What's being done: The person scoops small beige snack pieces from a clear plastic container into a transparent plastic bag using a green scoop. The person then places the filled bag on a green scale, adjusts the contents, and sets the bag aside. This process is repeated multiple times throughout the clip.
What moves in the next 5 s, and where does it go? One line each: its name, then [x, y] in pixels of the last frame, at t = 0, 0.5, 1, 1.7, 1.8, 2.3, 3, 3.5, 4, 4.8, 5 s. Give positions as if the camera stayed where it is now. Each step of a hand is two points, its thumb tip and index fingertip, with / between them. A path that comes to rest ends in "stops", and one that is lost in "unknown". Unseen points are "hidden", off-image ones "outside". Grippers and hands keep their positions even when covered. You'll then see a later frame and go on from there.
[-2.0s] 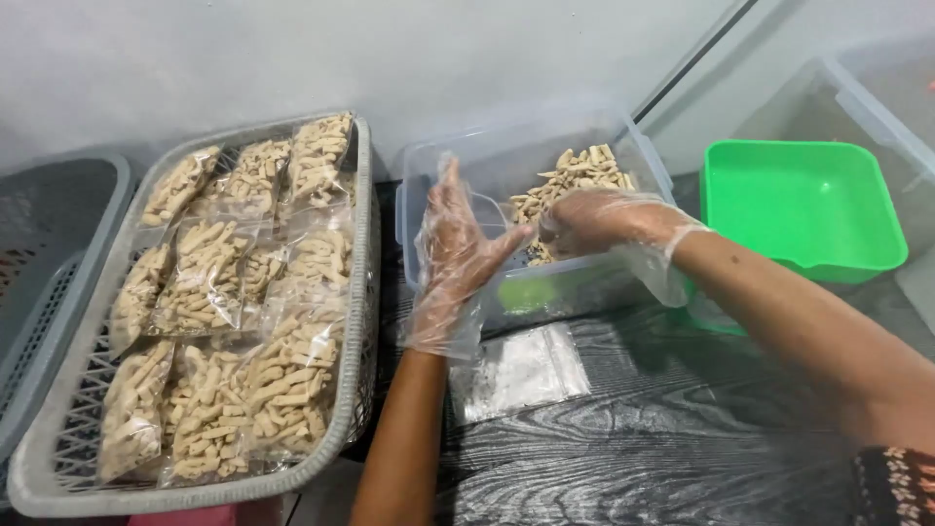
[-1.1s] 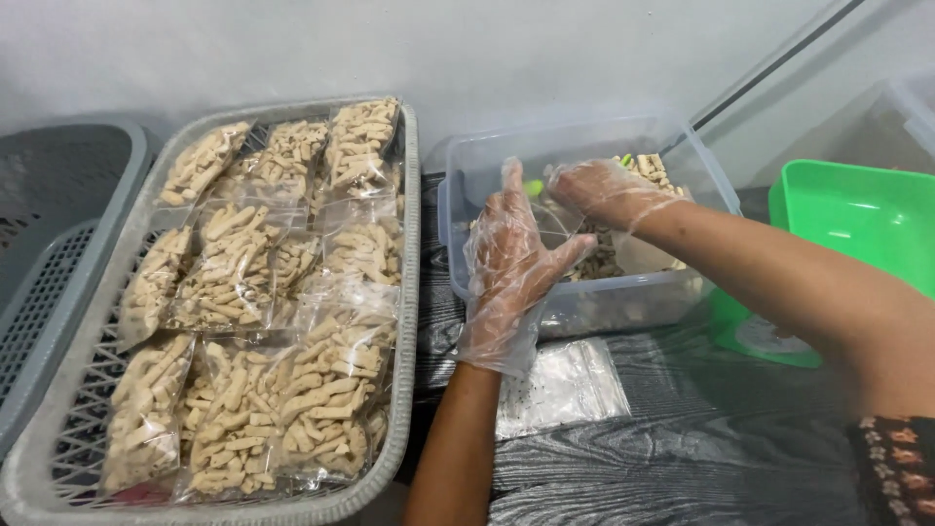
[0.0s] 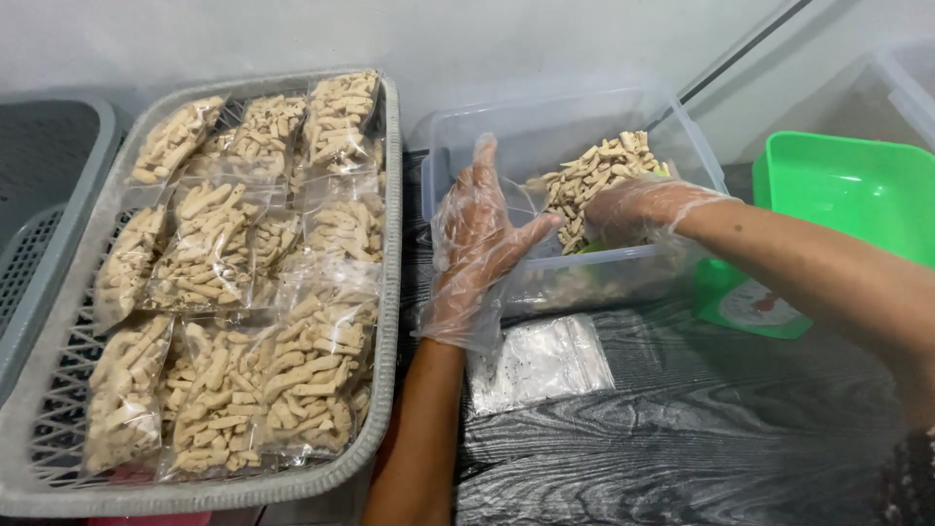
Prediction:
green plastic scoop: [596, 245] [608, 220] [589, 128] [555, 137] [544, 164] [569, 165] [629, 225] [631, 185] [564, 133] [528, 168] [540, 184]
right hand: [617, 238]/[616, 228] [629, 225]/[630, 206] [606, 138]/[670, 125] [581, 136]/[612, 139] [589, 171]/[593, 181] [530, 223]/[530, 218] [640, 215]/[635, 218] [659, 172]/[651, 159] [598, 102]/[631, 118] [554, 163]/[559, 168] [563, 164]/[567, 172]

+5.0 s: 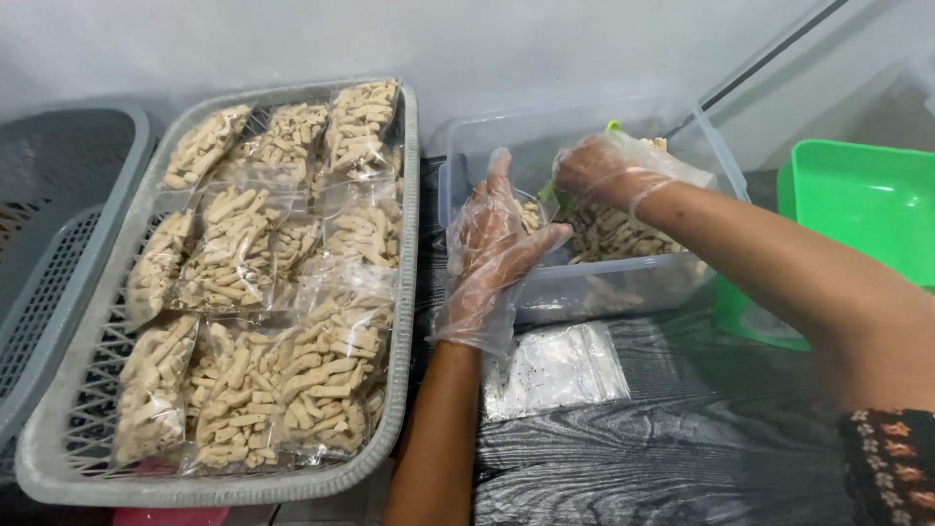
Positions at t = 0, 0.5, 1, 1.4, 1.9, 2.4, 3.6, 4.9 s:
green plastic scoop: [555, 190] [607, 281] [616, 233] [640, 175] [603, 142] [632, 135] [594, 239] [540, 142]
right hand: [579, 170]/[583, 177] [637, 245]/[616, 229] [632, 232]/[638, 205] [672, 167]/[655, 157] [637, 136]/[631, 128] [569, 171]/[575, 154] [613, 193]/[609, 206] [594, 124]/[642, 144]

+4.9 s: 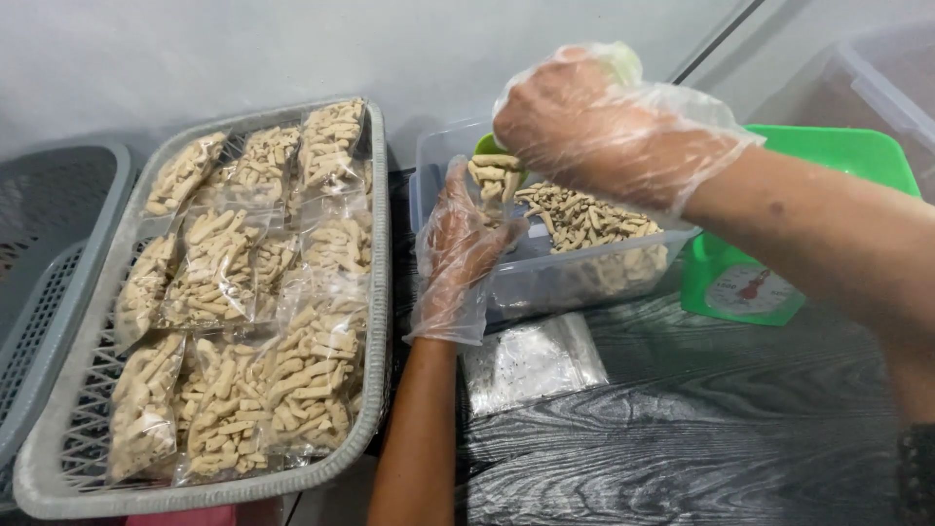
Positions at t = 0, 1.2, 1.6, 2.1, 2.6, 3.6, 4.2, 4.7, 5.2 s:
green plastic scoop: [494, 146] [546, 249] stops
clear plastic snack bag: [492, 215] [487, 211] [492, 210] [493, 211] [492, 210] [490, 210] [531, 185] [595, 235] [700, 236]
beige snack piece: hidden hidden [517, 160] [540, 138] [564, 116] hidden hidden hidden hidden
left hand: [532, 218]/[457, 157] [526, 218]/[470, 154] [525, 218]/[468, 155] [528, 221]/[470, 154] [527, 221]/[463, 159] [536, 214]/[458, 146] [553, 234]/[508, 152] [640, 289]/[586, 191] [748, 291]/[708, 197]
right hand: [541, 125]/[586, 140] [495, 192]/[505, 179] [528, 174]/[521, 169] [546, 189]/[520, 183] [578, 118]/[559, 125] [499, 188]/[482, 186] [542, 98]/[550, 106] [637, 205]/[623, 171] [766, 191]/[769, 193]

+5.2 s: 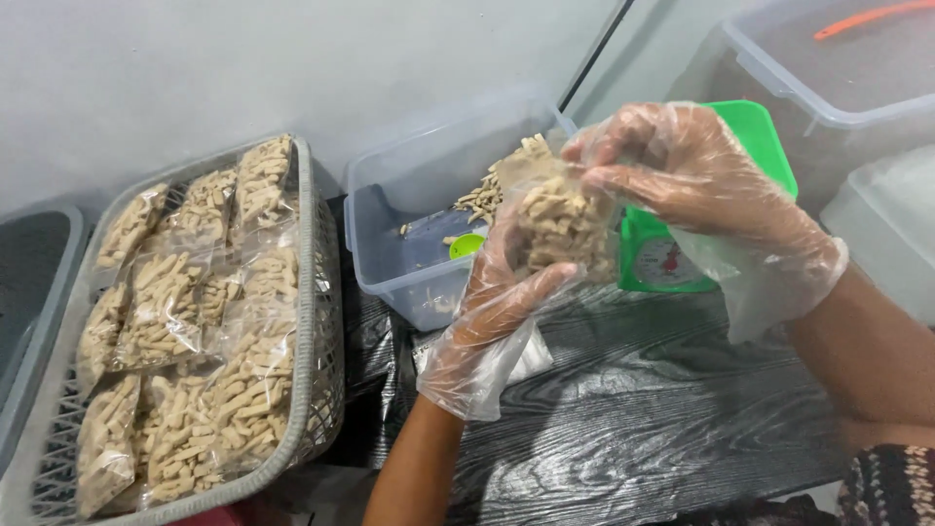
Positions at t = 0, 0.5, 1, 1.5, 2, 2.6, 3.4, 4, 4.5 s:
clear plastic snack bag: [561, 222] [699, 95] [697, 173] [707, 174] [707, 174] [712, 84] [537, 376] stops
left hand: [574, 265]/[554, 187] [692, 120]/[637, 58] [690, 226]/[686, 185] [610, 277]/[596, 248] [569, 330]/[561, 307] [532, 342]/[530, 324] [512, 340]/[517, 324] [518, 335]/[517, 319] [514, 330]/[516, 320]
right hand: [585, 176]/[594, 177] [725, 50]/[737, 51] [733, 207]/[754, 192] [789, 223]/[803, 222] [742, 213]/[763, 186] [810, 22]/[800, 40] [528, 315]/[530, 316] [536, 320]/[533, 325] [533, 313]/[537, 325]

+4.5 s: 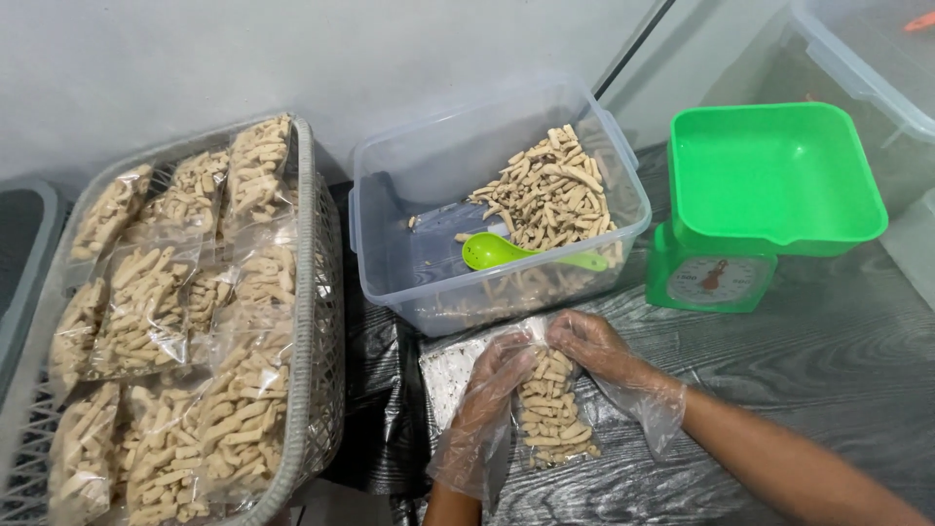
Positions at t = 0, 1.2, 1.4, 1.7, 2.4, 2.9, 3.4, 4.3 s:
left hand: [531, 354]/[532, 339] [537, 367]/[527, 345] [537, 368]/[527, 346] [532, 369]/[526, 345] [533, 363]/[524, 347] [529, 356]/[525, 345] [517, 349]/[510, 363] [513, 347]/[504, 367]
right hand: [550, 331]/[553, 344] [553, 338]/[566, 350] [553, 341]/[566, 357] [553, 339]/[567, 358] [554, 344]/[568, 358] [556, 339]/[567, 352] [554, 333]/[562, 349] [553, 340]/[558, 351]

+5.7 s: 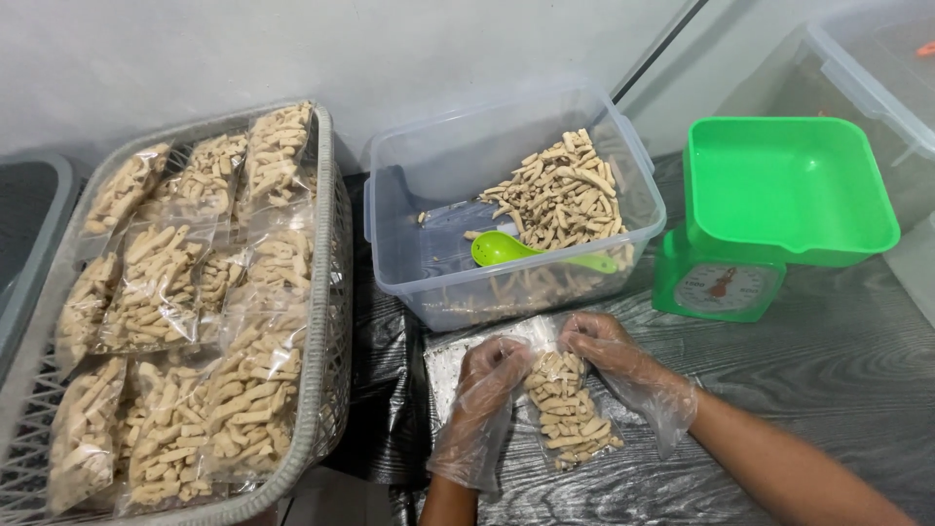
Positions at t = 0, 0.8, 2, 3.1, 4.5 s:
clear plastic snack bag: [565, 399] [563, 399] [552, 405] [386, 354] [188, 290]
left hand: [533, 348]/[530, 362] [517, 335]/[516, 357] [577, 403]/[510, 317] [337, 375]/[315, 347] [199, 362]/[131, 291]
right hand: [564, 337]/[569, 353] [564, 334]/[568, 351] [572, 321]/[566, 338] [443, 300]/[403, 293] [317, 314]/[287, 302]

